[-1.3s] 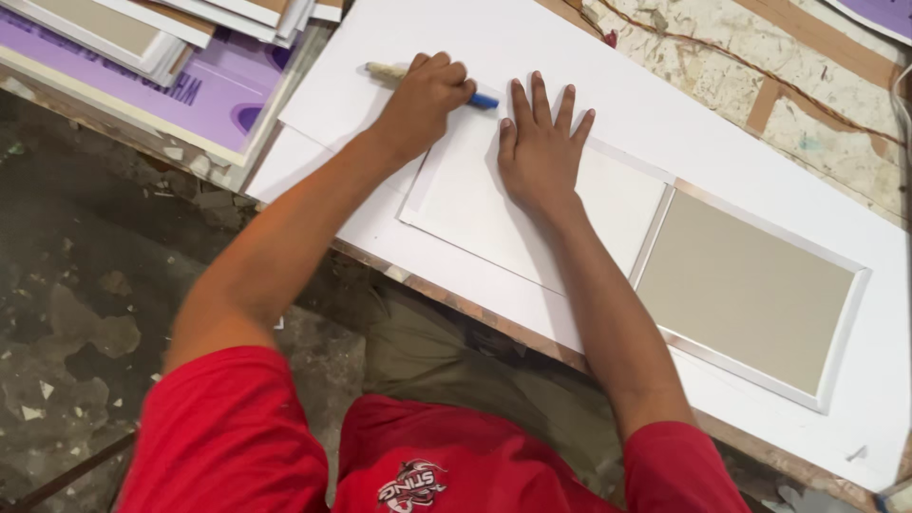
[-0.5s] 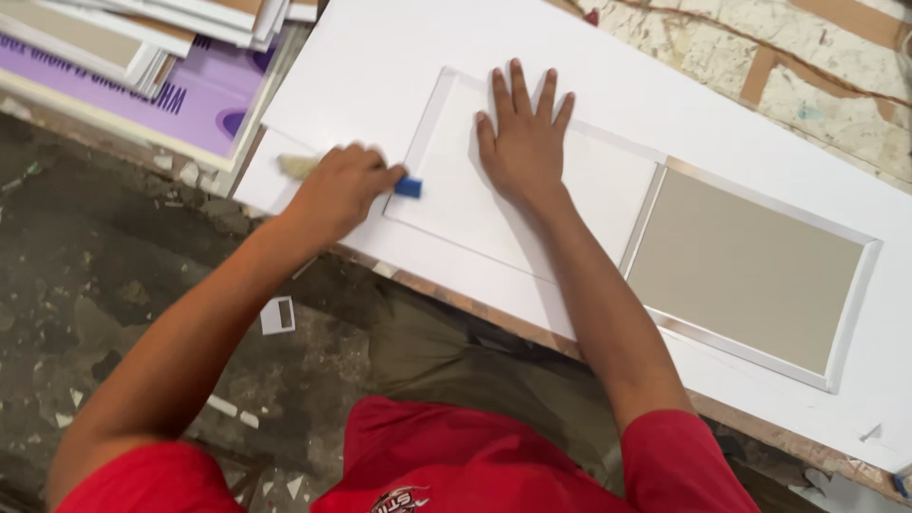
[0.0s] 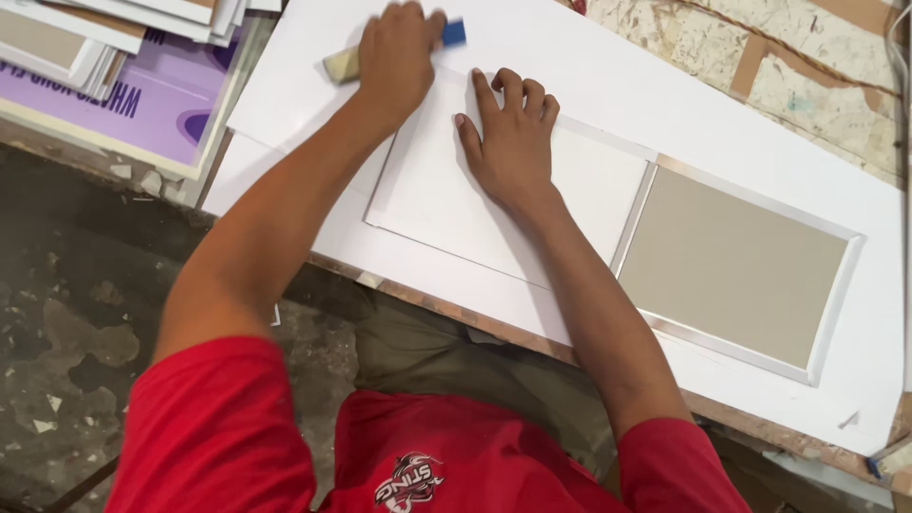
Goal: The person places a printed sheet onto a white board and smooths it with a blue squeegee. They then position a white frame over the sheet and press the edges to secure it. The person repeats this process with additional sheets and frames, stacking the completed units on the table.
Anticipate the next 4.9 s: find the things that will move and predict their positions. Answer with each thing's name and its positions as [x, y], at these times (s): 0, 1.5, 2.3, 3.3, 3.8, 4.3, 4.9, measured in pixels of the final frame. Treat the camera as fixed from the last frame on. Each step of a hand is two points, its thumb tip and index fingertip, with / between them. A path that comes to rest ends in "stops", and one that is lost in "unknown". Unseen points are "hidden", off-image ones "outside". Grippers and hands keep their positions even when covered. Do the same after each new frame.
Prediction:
blue and cream squeegee tool: [395, 50] [392, 11] hidden hidden [408, 51] stops
folding board cover with one white-lined panel: [631, 225] [632, 230] [576, 227] [444, 111] outside outside outside
left hand: [425, 43]/[434, 33] [430, 22]/outside [305, 123]/[232, 57] [174, 105]/[128, 100] outside outside outside
right hand: [461, 122]/[477, 76] [484, 124]/[491, 86] [569, 158]/[598, 140] [655, 197]/[746, 108] [698, 152]/[767, 88] [662, 142]/[719, 85] [754, 134]/[825, 66]

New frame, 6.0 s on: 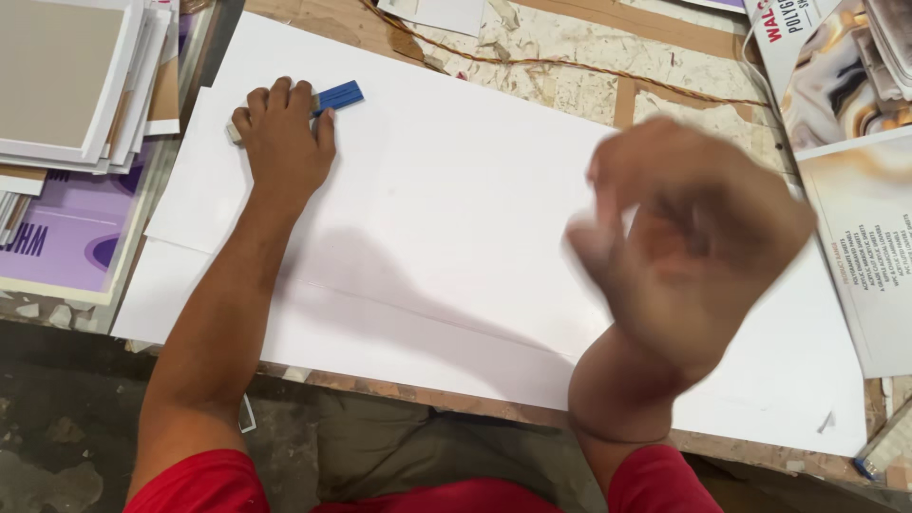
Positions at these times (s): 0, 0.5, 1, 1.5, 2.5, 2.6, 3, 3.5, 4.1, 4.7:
blue and cream squeegee tool: [295, 113] [307, 111] [295, 116] [350, 144] [166, 138] [162, 136] [206, 86] [393, 224] [197, 142] [419, 222]
printed Walcast folding board cover with two grey inner panels: hidden hidden [597, 78] [551, 104] [445, 118] [447, 118] [460, 154] [443, 141] [443, 145] [458, 156]
left hand: [329, 117]/[310, 91] [334, 115]/[315, 91] [318, 109]/[300, 92] [384, 125]/[344, 99] [132, 60]/[216, 75] [150, 54]/[205, 80] [227, 88]/[226, 88] [421, 221]/[412, 182] [220, 146]/[197, 109] [429, 239]/[433, 193]
right hand: [594, 210]/[617, 195] [583, 402]/[623, 458] [725, 85]/[740, 85] [646, 117]/[666, 135] [433, 217]/[428, 129] [436, 221]/[429, 136] [441, 227]/[440, 162] [433, 217]/[432, 166] [431, 213]/[426, 168] [467, 195]/[464, 159]

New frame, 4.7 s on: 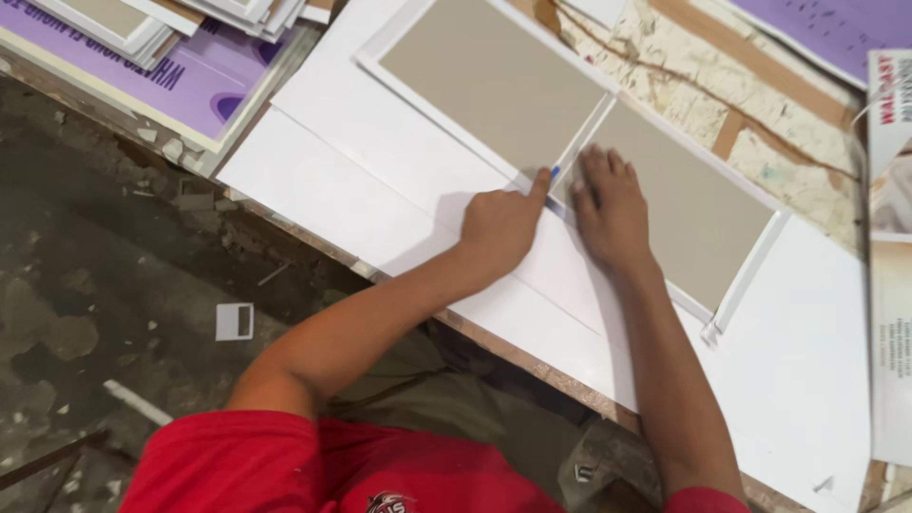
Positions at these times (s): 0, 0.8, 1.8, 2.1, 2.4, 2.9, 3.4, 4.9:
blue and cream squeegee tool: [539, 194] [385, 161] [402, 114] [351, 231] [387, 246] [612, 147] [445, 88] [543, 93]
printed Walcast folding board cover with two grey inner panels: [581, 147] [628, 215] [610, 205] [612, 215] [612, 222] [610, 220] [611, 219] [510, 149]
left hand: [521, 216]/[539, 175] [406, 166]/[429, 165] [417, 126]/[442, 117] [370, 248]/[393, 237] [395, 250]/[407, 224] [609, 157]/[615, 119] [442, 111]/[446, 62] [551, 112]/[555, 71]
right hand: [579, 186]/[585, 152] [503, 133]/[518, 95] [485, 129]/[483, 107] [480, 133]/[478, 111] [497, 116]/[500, 90] [646, 165]/[647, 154] [643, 166]/[648, 159] [692, 202]/[722, 215]

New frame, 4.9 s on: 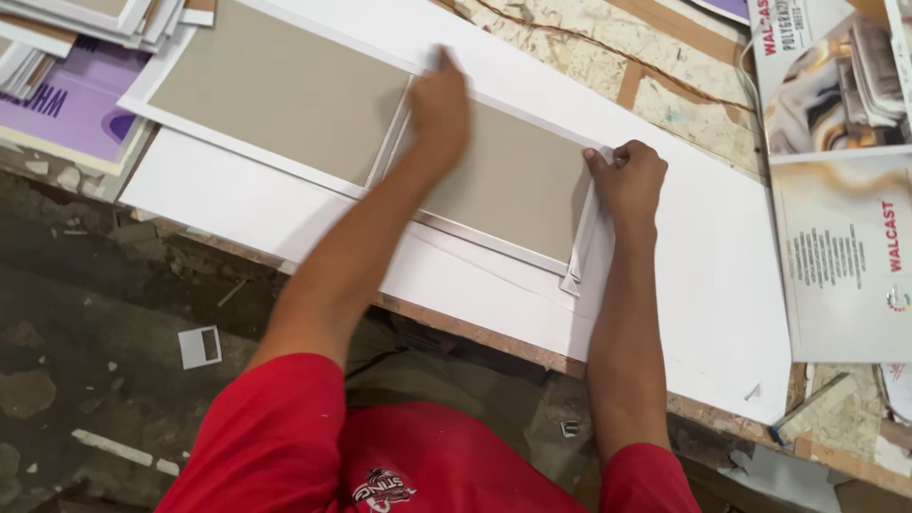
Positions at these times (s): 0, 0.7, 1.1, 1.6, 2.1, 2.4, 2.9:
blue and cream squeegee tool: [435, 71] hidden hidden [570, 168] [585, 131] [580, 169] [574, 179]
printed Walcast folding board cover with two grey inner panels: [395, 131] [389, 128] [382, 135] [437, 157] [446, 161] stops
left hand: [447, 89]/[442, 48] [485, 106]/[479, 88] [590, 152]/[589, 132] [594, 180]/[610, 178] [616, 139]/[622, 130] [604, 184]/[613, 180] [594, 198]/[600, 197]
right hand: [589, 156]/[618, 164] [603, 159]/[607, 156] [594, 180]/[597, 166] [564, 296]/[580, 277] [606, 297]/[593, 273] [641, 308]/[597, 269] [624, 255]/[628, 255]

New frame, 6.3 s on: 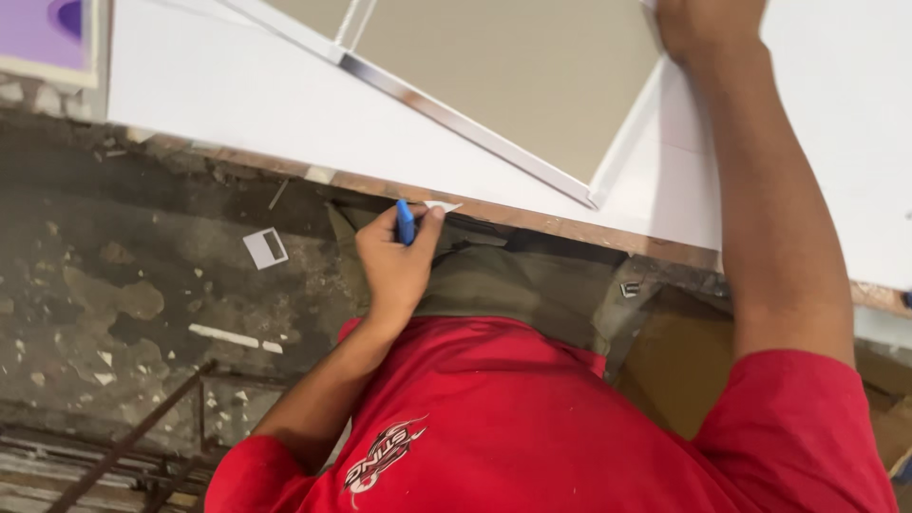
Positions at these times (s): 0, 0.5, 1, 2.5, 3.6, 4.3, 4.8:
blue and cream squeegee tool: [406, 235] [352, 266] [526, 239] [565, 191] [537, 216] [555, 220] [594, 124]
small triangular white paper scrap: [443, 207] [444, 228] stops
left hand: [435, 209]/[429, 215] [376, 215]/[358, 213] [545, 243]/[560, 203] [566, 201]/[576, 172] [562, 266]/[578, 252] [582, 250]/[624, 230] [639, 135]/[665, 127]

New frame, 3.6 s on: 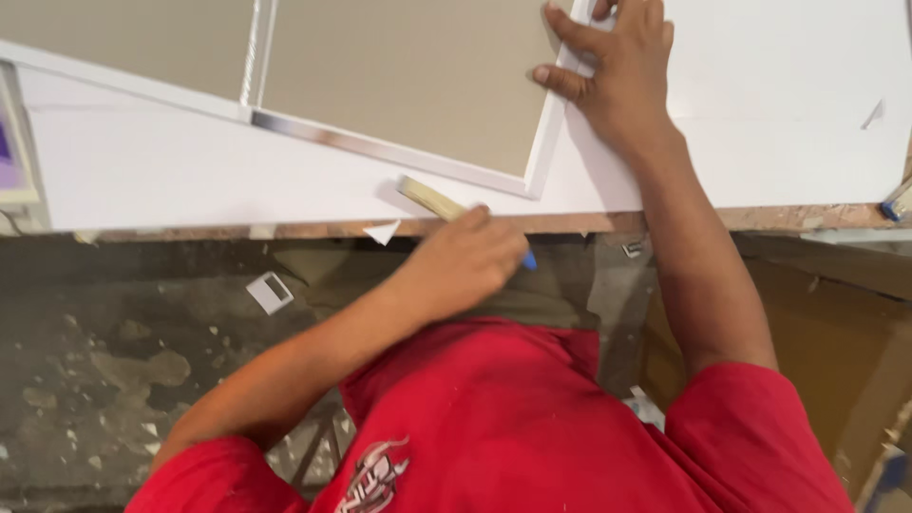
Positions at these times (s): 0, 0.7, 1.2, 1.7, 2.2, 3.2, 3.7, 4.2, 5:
blue and cream squeegee tool: [467, 222] [483, 223] [500, 120] [500, 60] [483, 198] [307, 160] [315, 180] outside [24, 130]
printed Walcast folding board cover with two grey inner panels: [266, 31] [271, 27] [271, 54] [267, 56] [285, 47] outside [306, 46] outside outside
left hand: [503, 264]/[515, 246] [517, 244]/[550, 215] [545, 119]/[568, 105] [554, 73]/[562, 65] [527, 230]/[534, 225] [295, 84]/[247, 60] [241, 55]/[283, 76] outside outside
right hand: [537, 86]/[559, 23] [543, 82]/[574, 0] [585, 26]/[580, 13] [571, 25]/[588, 21] [577, 33]/[594, 21] outside [723, 196]/[759, 208] [582, 167]/[610, 109] [545, 156]/[572, 89]

